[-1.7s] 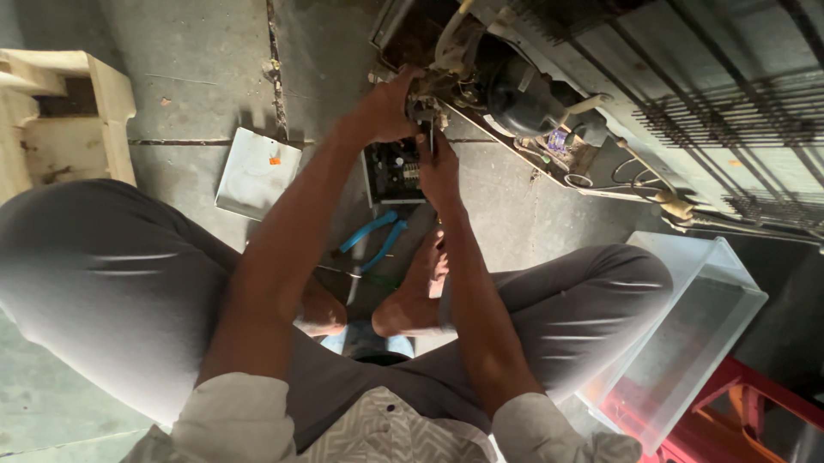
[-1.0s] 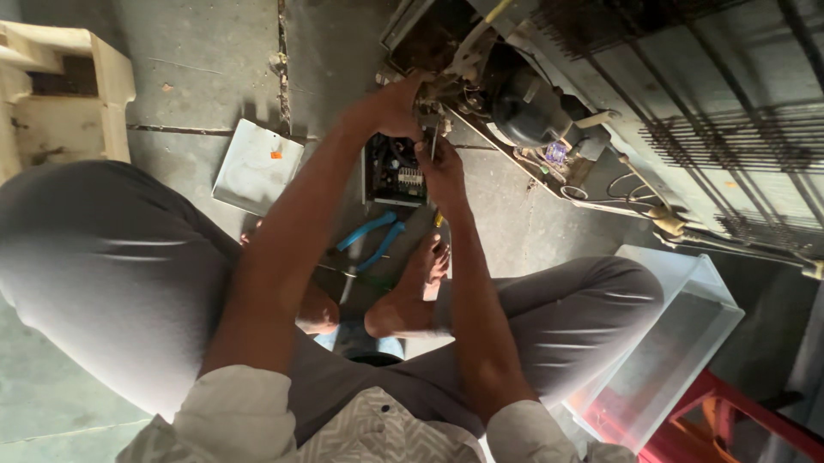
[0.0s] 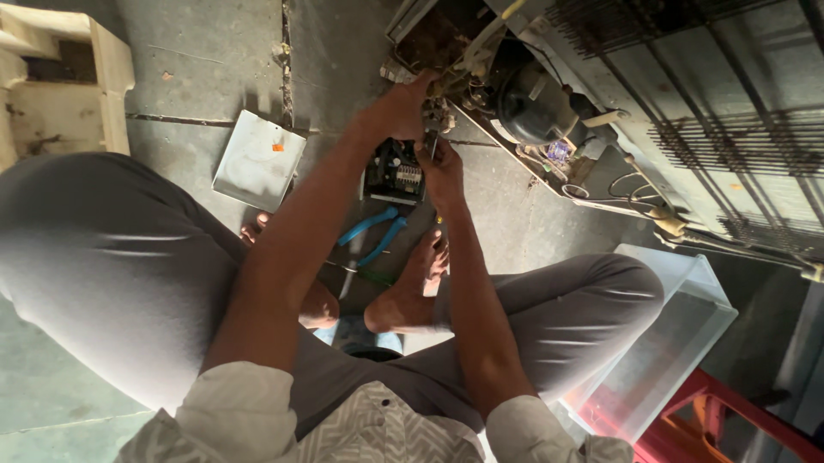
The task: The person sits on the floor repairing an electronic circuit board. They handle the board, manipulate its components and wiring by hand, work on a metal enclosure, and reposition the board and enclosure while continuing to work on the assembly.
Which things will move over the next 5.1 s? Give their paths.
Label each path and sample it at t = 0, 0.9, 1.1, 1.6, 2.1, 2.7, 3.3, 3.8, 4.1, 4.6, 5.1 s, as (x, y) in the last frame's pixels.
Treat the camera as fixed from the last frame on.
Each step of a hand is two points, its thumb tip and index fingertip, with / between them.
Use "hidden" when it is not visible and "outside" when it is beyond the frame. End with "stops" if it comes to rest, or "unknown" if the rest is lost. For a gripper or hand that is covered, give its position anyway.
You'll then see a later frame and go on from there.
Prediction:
left hand: (423, 140)/(439, 69) (418, 138)/(432, 68) (416, 140)/(430, 68) (419, 135)/(439, 65) (412, 134)/(434, 73) (416, 135)/(438, 69) (417, 131)/(441, 61) (416, 131)/(439, 66) (406, 136)/(432, 75) (416, 137)/(434, 70) (396, 163)/(391, 124)
right hand: (415, 141)/(417, 131) (419, 152)/(423, 144) (422, 155)/(423, 144) (422, 156)/(426, 141) (419, 156)/(424, 147) (428, 150)/(421, 148) (415, 146)/(414, 147) (415, 146)/(413, 144) (410, 148)/(408, 149) (411, 151)/(412, 144) (411, 148)/(410, 143)

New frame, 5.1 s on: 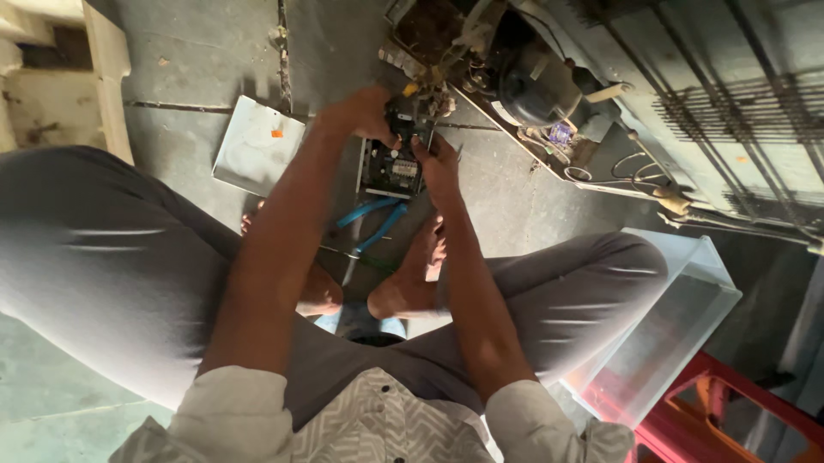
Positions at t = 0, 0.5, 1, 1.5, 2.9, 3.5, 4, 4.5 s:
circuit board in open metal enclosure: (395, 158) (387, 149) (381, 147) (381, 147) (380, 148) (376, 148) (375, 148) (369, 151)
left hand: (396, 150)/(391, 110) (399, 129)/(391, 115) (392, 127)/(377, 112) (394, 129)/(366, 106) (394, 132)/(361, 109) (391, 126)/(351, 95) (389, 128)/(341, 85) (384, 130)/(336, 98)
right hand: (412, 134)/(410, 129) (404, 127)/(402, 120) (401, 126)/(399, 125) (403, 126)/(402, 128) (416, 120)/(404, 120) (411, 117)/(396, 120) (404, 123)/(397, 133) (399, 126)/(390, 129)

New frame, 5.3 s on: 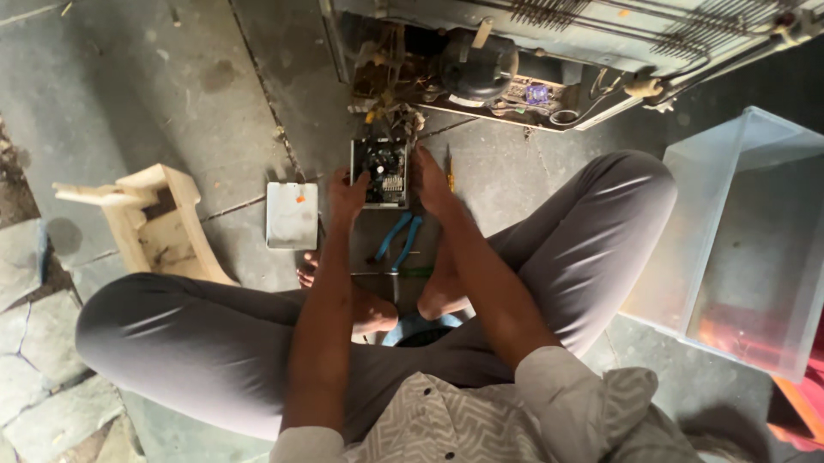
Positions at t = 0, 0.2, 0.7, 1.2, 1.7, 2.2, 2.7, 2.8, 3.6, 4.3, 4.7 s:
circuit board in open metal enclosure: (380, 174) (385, 172) (386, 168) (382, 168) (393, 169) (391, 178) (398, 185) (399, 186) (406, 178) stops
left hand: (370, 164)/(360, 159) (368, 171)/(357, 178) (367, 168)/(350, 175) (380, 147)/(346, 147) (389, 159)/(365, 147) (390, 171)/(357, 159) (392, 166)/(383, 168) (389, 163)/(389, 170) (394, 148)/(398, 168) (403, 150)/(389, 148) (403, 151)/(394, 153)
right hand: (419, 135)/(399, 143) (413, 146)/(403, 149) (396, 169)/(402, 162) (394, 178)/(396, 170) (408, 129)/(394, 112) (409, 139)/(395, 131) (407, 138)/(398, 130) (406, 138)/(398, 128) (420, 131)/(398, 127) (423, 136)/(415, 124) (421, 140)/(411, 126)

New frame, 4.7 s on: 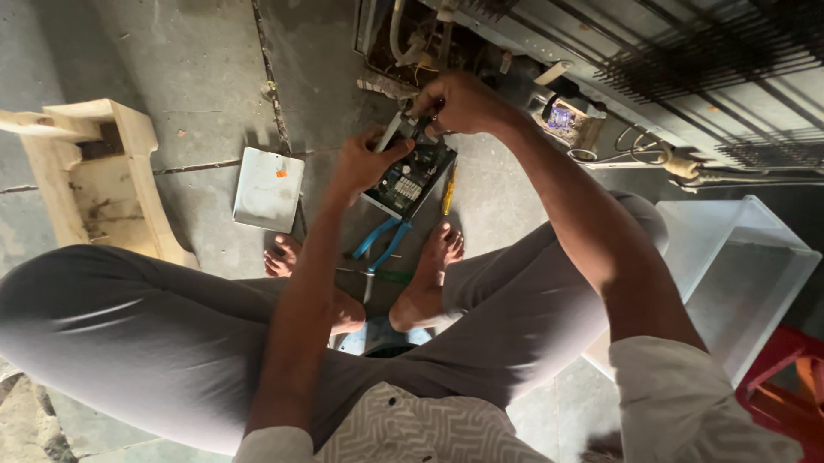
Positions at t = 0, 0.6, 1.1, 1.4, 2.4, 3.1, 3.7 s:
circuit board in open metal enclosure: (408, 171) (402, 166) (388, 170) (388, 168) (404, 174) (401, 176) (406, 164)
wire bundle with connectors: (426, 116) (417, 117) (399, 124) (403, 117) (414, 119) (421, 114) (422, 108)
left hand: (408, 146)/(396, 140) (405, 148)/(376, 127) (387, 148)/(362, 130) (390, 144)/(372, 130) (421, 138)/(391, 131) (417, 150)/(386, 129) (415, 133)/(387, 128)
right hand: (428, 133)/(421, 115) (421, 134)/(408, 128) (397, 143)/(396, 131) (399, 143)/(400, 120) (418, 135)/(409, 131) (421, 123)/(429, 126) (434, 114)/(428, 123)

